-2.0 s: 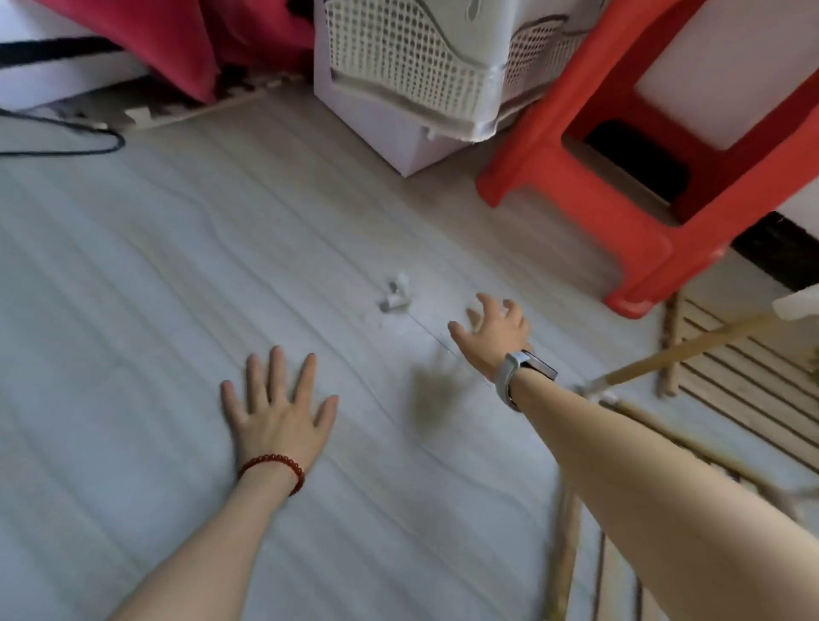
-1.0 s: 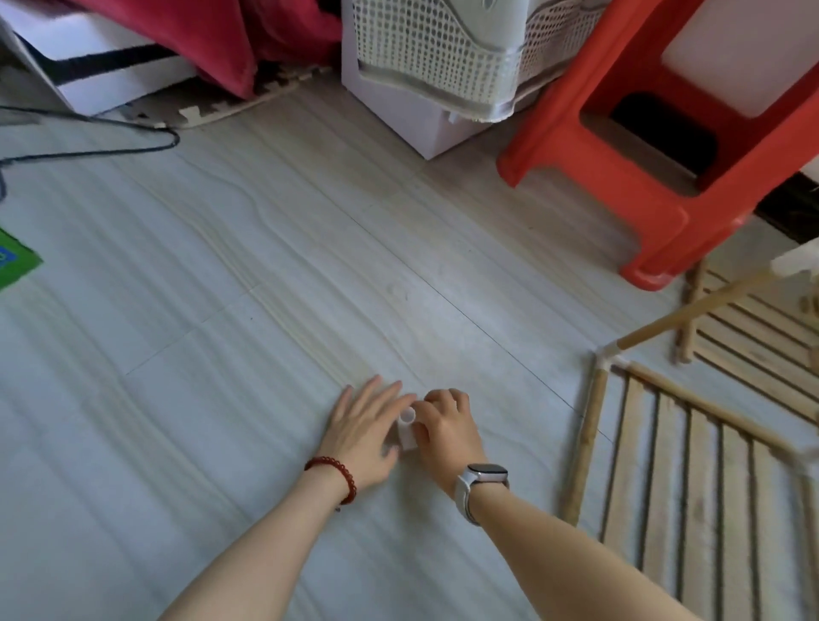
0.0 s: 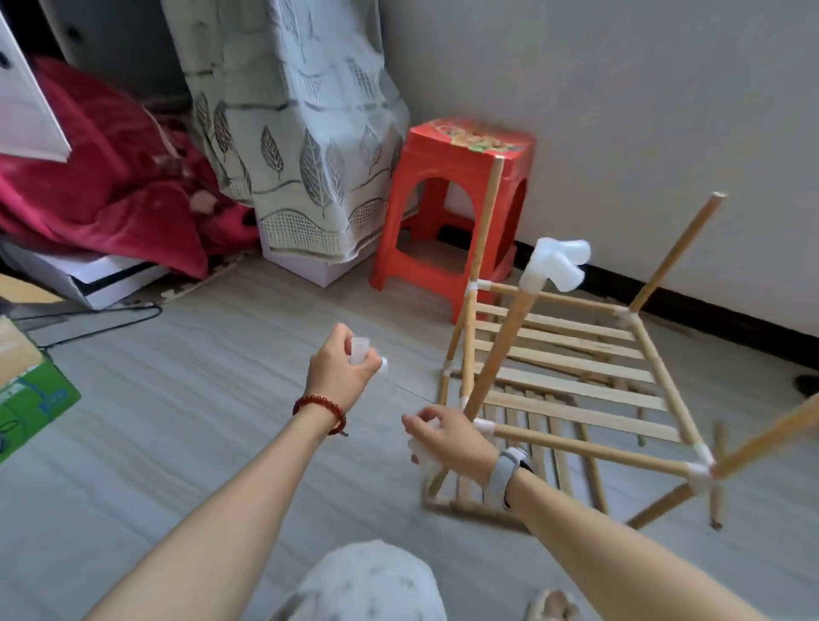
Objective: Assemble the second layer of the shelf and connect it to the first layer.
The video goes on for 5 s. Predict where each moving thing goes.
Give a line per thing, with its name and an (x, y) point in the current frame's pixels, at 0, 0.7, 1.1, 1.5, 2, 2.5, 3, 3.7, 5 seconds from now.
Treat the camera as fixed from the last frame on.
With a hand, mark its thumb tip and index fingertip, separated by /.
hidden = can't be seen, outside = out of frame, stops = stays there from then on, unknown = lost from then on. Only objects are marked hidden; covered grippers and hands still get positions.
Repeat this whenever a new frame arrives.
white three-way plastic connector: (363, 353) (421, 343) (596, 400) (737, 446) (745, 411) (740, 407) (684, 355) (639, 331) (642, 339)
white three-way plastic connector: (420, 448) hidden hidden hidden hidden hidden outside (796, 216) outside
wooden shelf frame with upright posts: (569, 384) (603, 390) (655, 424) (703, 418) (714, 412) (715, 411) (753, 423) (721, 400) (733, 410)
left hand: (373, 347)/(353, 354) (421, 331)/(420, 335) (598, 391)/(592, 389) (736, 439)/(725, 437) (753, 410)/(743, 408) (746, 399)/(736, 401) (678, 327)/(679, 324) (652, 291)/(661, 290) (664, 305)/(659, 307)
right hand: (398, 413)/(405, 429) (494, 368)/(494, 374) (738, 487)/(736, 497) outside outside outside (813, 410)/(782, 398) (684, 230)/(677, 200) (699, 257)/(670, 220)

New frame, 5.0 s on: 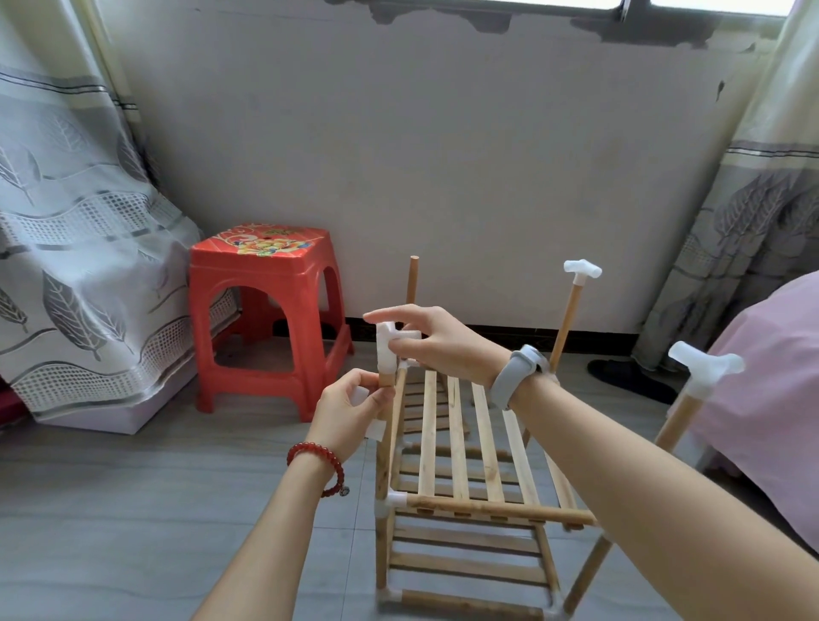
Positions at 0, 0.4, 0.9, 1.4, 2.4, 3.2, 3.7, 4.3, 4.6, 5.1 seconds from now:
white three-way plastic connector: (374, 426) (374, 428) (374, 438) (397, 381) (442, 268) (415, 279) (468, 331) (471, 366) (458, 342) (439, 365)
white three-way plastic connector: (390, 343) (390, 347) (393, 364) outside stops
wooden shelf frame with upright posts: (471, 455) (475, 457) (476, 468) (535, 507) (519, 451) (504, 445) (531, 522) (539, 511) stops
left hand: (393, 384)/(391, 387) (392, 386)/(391, 388) (394, 395)/(393, 396) (532, 476)/(523, 466) (402, 294)/(377, 288) (389, 357)/(393, 345) (444, 426)/(442, 418) (477, 371)/(469, 337) (426, 331)/(434, 321) (418, 339)/(434, 328)
right hand: (388, 343)/(359, 319) (376, 336)/(360, 317) (386, 321)/(373, 335) (526, 313)/(495, 326) (452, 266)/(431, 248) (421, 280)/(411, 269) (470, 330)/(459, 320) (465, 347)/(465, 369) (475, 329)/(460, 324) (456, 363)/(460, 354)

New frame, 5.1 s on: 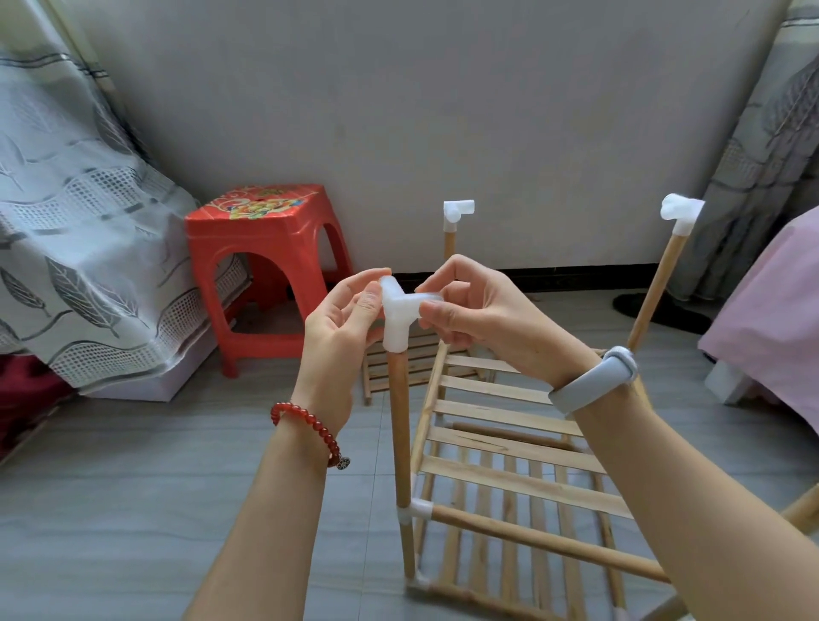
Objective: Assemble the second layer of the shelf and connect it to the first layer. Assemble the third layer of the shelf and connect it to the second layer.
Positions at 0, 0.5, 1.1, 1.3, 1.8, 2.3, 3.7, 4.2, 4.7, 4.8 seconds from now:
white three-way plastic connector: (401, 311) (404, 333) (409, 345) (418, 347) (417, 355) (242, 381) hidden hidden hidden hidden
wooden shelf frame with upright posts: (512, 455) (521, 456) (537, 457) (534, 451) (533, 451) (442, 446) (295, 429) stops
slatted wooden shelf panel: (422, 369) (422, 369) (422, 369) (422, 369) (422, 369) (422, 369) (422, 369) (422, 369) (428, 347) (426, 350)
left hand: (376, 284)/(394, 271) (384, 300)/(409, 289) (404, 300)/(415, 310) (411, 316)/(428, 319) (410, 328)/(438, 311) (216, 354)/(270, 345) (499, 410)/(503, 387) (479, 416)/(462, 400) (476, 450)/(449, 413) (475, 452)/(448, 415)
right hand: (417, 307)/(421, 297) (416, 340)/(419, 301) (477, 430)/(475, 415) (478, 501)/(473, 459) (512, 534)/(474, 470) (406, 543)/(371, 484) (506, 420)/(499, 429) (541, 401)/(533, 400) (476, 368)/(481, 368) (478, 373)/(480, 368)

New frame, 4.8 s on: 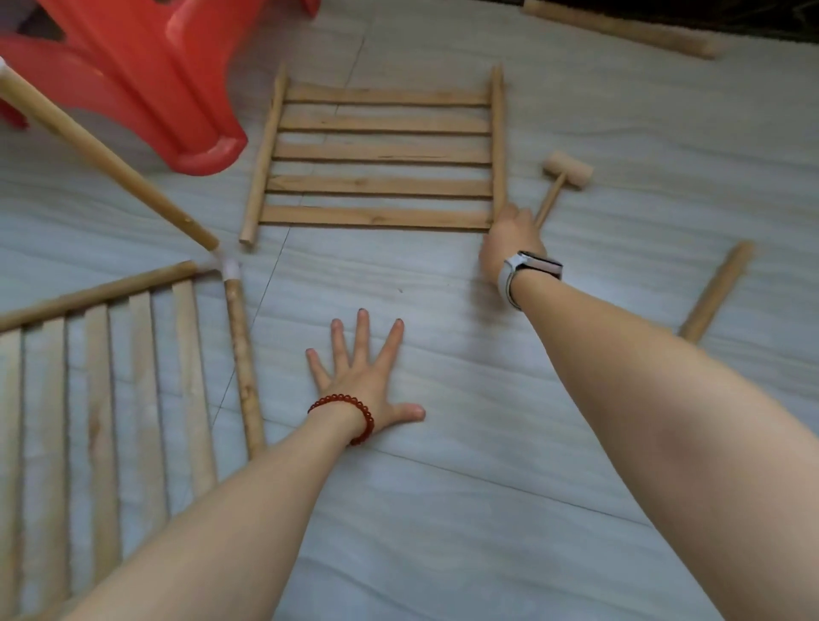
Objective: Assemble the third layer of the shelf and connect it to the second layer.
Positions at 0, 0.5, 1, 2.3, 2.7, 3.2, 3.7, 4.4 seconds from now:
wooden shelf frame with upright posts: (115, 384) (115, 384) (115, 384) (115, 384) (115, 384) (115, 384) (115, 384) outside
slatted wooden shelf panel: (381, 156) (374, 193) outside hidden hidden hidden hidden hidden
left hand: (425, 407)/(397, 317) (396, 366)/(363, 315) unknown
right hand: (493, 234)/(503, 220) (477, 258)/(472, 266) outside unknown

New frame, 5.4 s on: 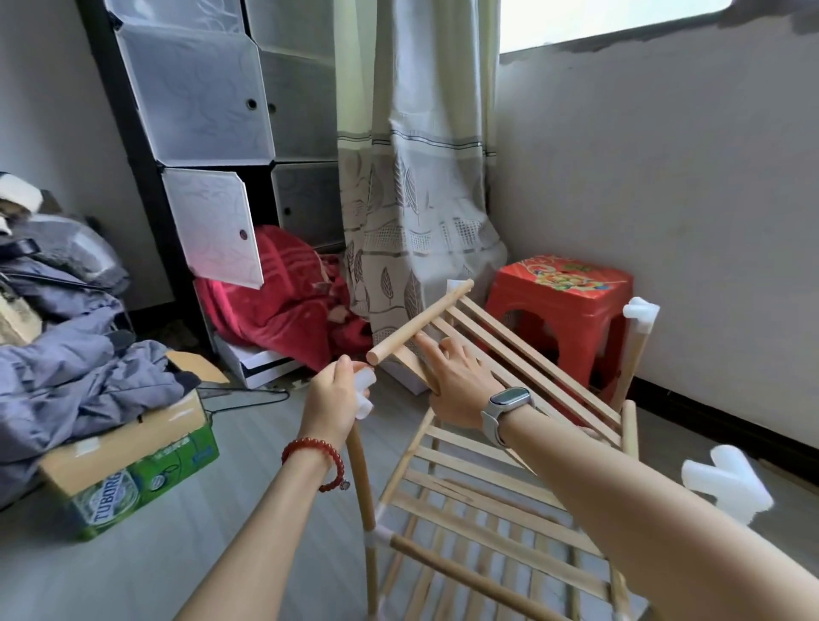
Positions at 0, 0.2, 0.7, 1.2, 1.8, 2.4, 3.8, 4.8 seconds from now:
white three-way plastic connector: (362, 391) (361, 393) (378, 389) (379, 405) (408, 434) (619, 528) hidden outside
wooden shelf frame with upright posts: (499, 519) (499, 525) (502, 527) (502, 516) (534, 527) (615, 586) (655, 564) (661, 548)
slatted wooden shelf panel: (518, 391) (519, 389) (525, 375) (527, 364) (537, 378) (608, 405) (657, 423) (691, 424)
left hand: (344, 355)/(372, 370) (339, 363)/(364, 366) (347, 344)/(366, 360) (395, 343)/(379, 378) (414, 357)/(412, 398) (569, 432)/(564, 468) (495, 393)/(481, 384) (506, 357)/(510, 356)
right hand: (432, 392)/(415, 331) (431, 397)/(414, 339) (436, 394)/(414, 333) (437, 398)/(414, 335) (491, 417)/(470, 366) (623, 452)/(629, 411) (805, 488)/(775, 470) (570, 405)/(587, 411)

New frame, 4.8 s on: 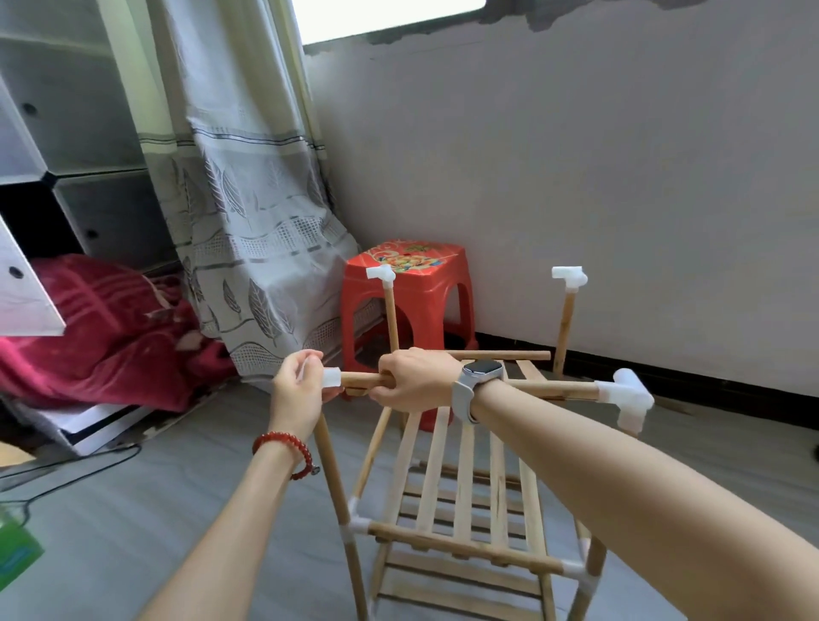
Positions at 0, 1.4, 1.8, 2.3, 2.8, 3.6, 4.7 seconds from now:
wooden shelf frame with upright posts: (467, 487) (461, 501) (458, 498) (493, 515) (553, 557) (603, 526) (595, 503)
slatted wooden shelf panel: (467, 374) (466, 382) (470, 384) (509, 397) (570, 405) (631, 400) (633, 352)
left hand: (311, 354)/(320, 351) (317, 356)/(335, 355) (325, 359)/(339, 358) (384, 390)/(392, 412) (663, 481)/(669, 480) (462, 369)/(468, 385) (405, 358)/(437, 368)
right hand: (368, 386)/(388, 386) (394, 400)/(413, 381) (399, 396)/(419, 381) (485, 421)/(465, 396) (708, 395)/(659, 378) (544, 494)/(540, 474) (495, 365)/(502, 363)

